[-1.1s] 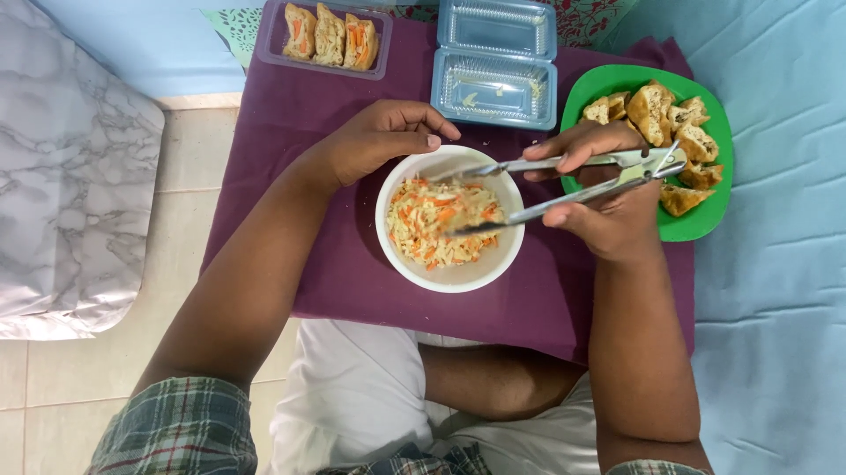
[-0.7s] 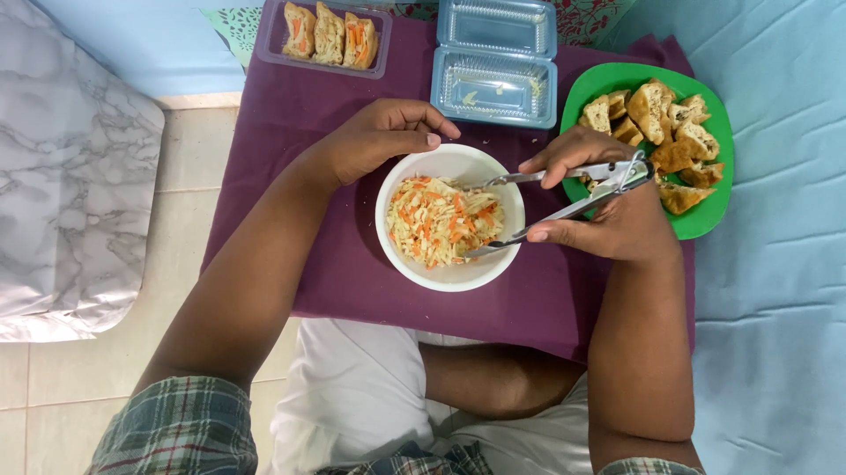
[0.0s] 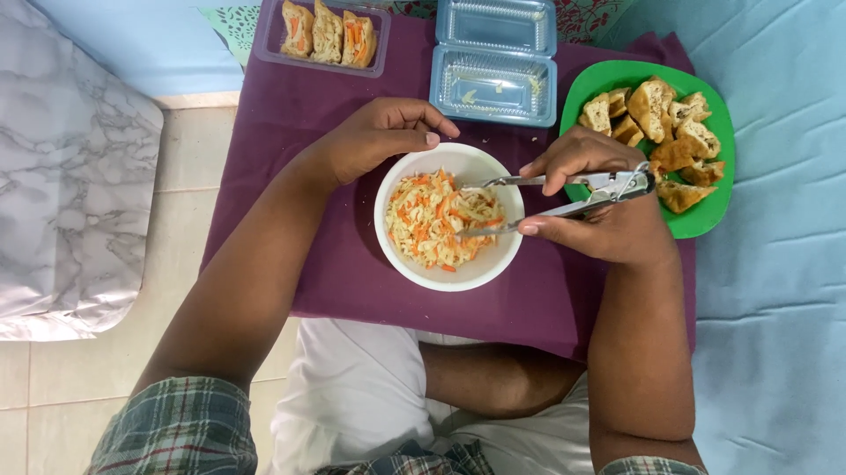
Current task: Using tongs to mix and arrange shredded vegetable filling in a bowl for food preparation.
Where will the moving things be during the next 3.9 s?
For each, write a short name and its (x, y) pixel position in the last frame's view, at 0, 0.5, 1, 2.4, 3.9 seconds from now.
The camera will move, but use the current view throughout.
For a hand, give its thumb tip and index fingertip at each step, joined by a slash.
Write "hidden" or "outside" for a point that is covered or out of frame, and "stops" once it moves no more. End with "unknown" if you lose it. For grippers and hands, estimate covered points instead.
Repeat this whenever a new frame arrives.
metal tongs: (558, 198) (562, 202) (582, 204) (571, 207) (532, 189)
right hand: (515, 225)/(548, 195) (519, 236)/(552, 196) (540, 250)/(577, 194) (531, 241)/(562, 215) (495, 232)/(518, 182)

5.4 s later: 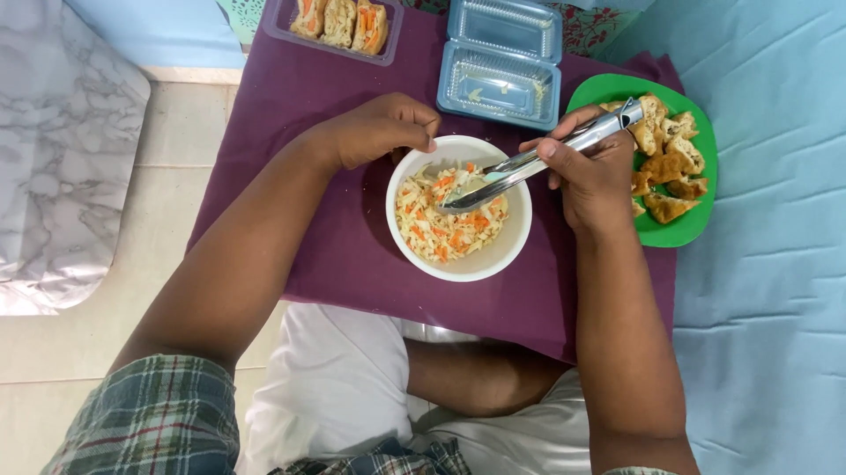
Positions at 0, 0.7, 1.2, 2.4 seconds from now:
left hand: (429, 147)/(418, 157) (441, 141)/(419, 156) stops
right hand: (541, 140)/(561, 138) (535, 134)/(552, 136) (555, 126)/(566, 131) (560, 129)/(567, 126)

